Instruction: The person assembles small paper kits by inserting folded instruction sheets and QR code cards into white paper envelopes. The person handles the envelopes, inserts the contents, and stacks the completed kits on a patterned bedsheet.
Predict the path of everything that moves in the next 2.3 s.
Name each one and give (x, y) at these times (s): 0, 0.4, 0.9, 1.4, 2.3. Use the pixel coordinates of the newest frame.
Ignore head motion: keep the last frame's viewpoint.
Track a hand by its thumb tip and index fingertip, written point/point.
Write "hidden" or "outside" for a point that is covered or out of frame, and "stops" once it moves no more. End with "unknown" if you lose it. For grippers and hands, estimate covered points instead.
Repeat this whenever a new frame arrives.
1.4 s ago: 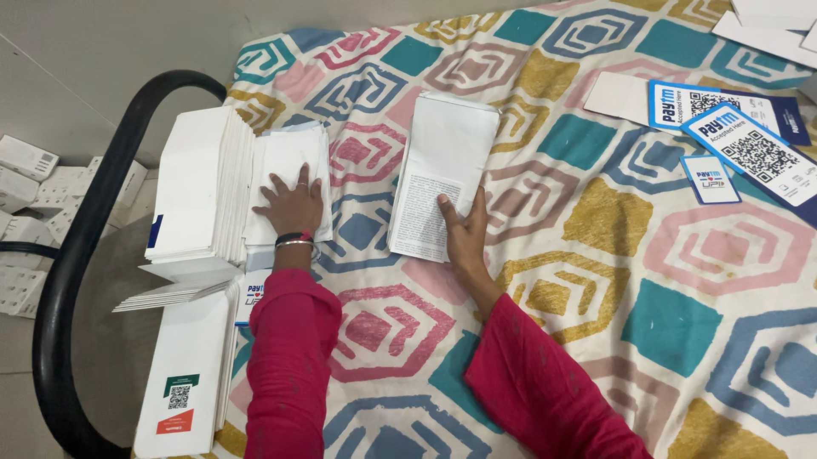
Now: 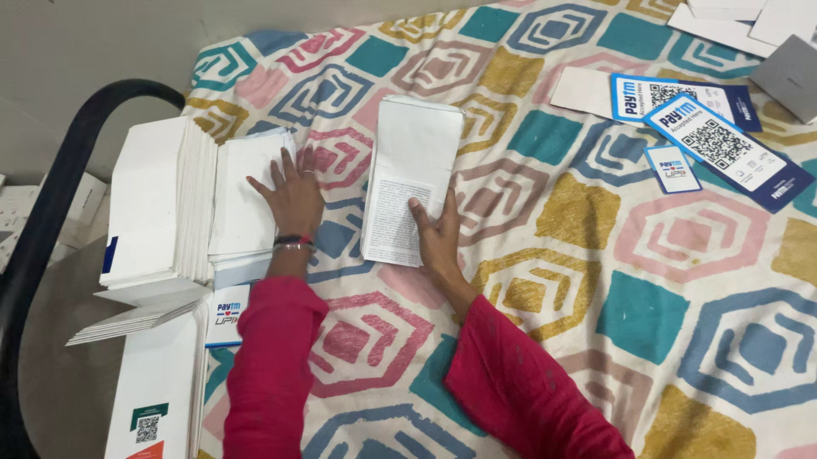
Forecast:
stack of folded white instruction sheets: (411, 180) (413, 183) (411, 184) (330, 171) (251, 185)
left hand: (317, 181)/(314, 149) (374, 216)/(377, 200) (405, 243)/(402, 225) (324, 228)/(317, 213) (264, 223)/(216, 217)
right hand: (415, 201)/(428, 183) (416, 201)/(428, 184) (416, 202)/(432, 183) (410, 202)/(406, 193) (402, 204)/(405, 194)

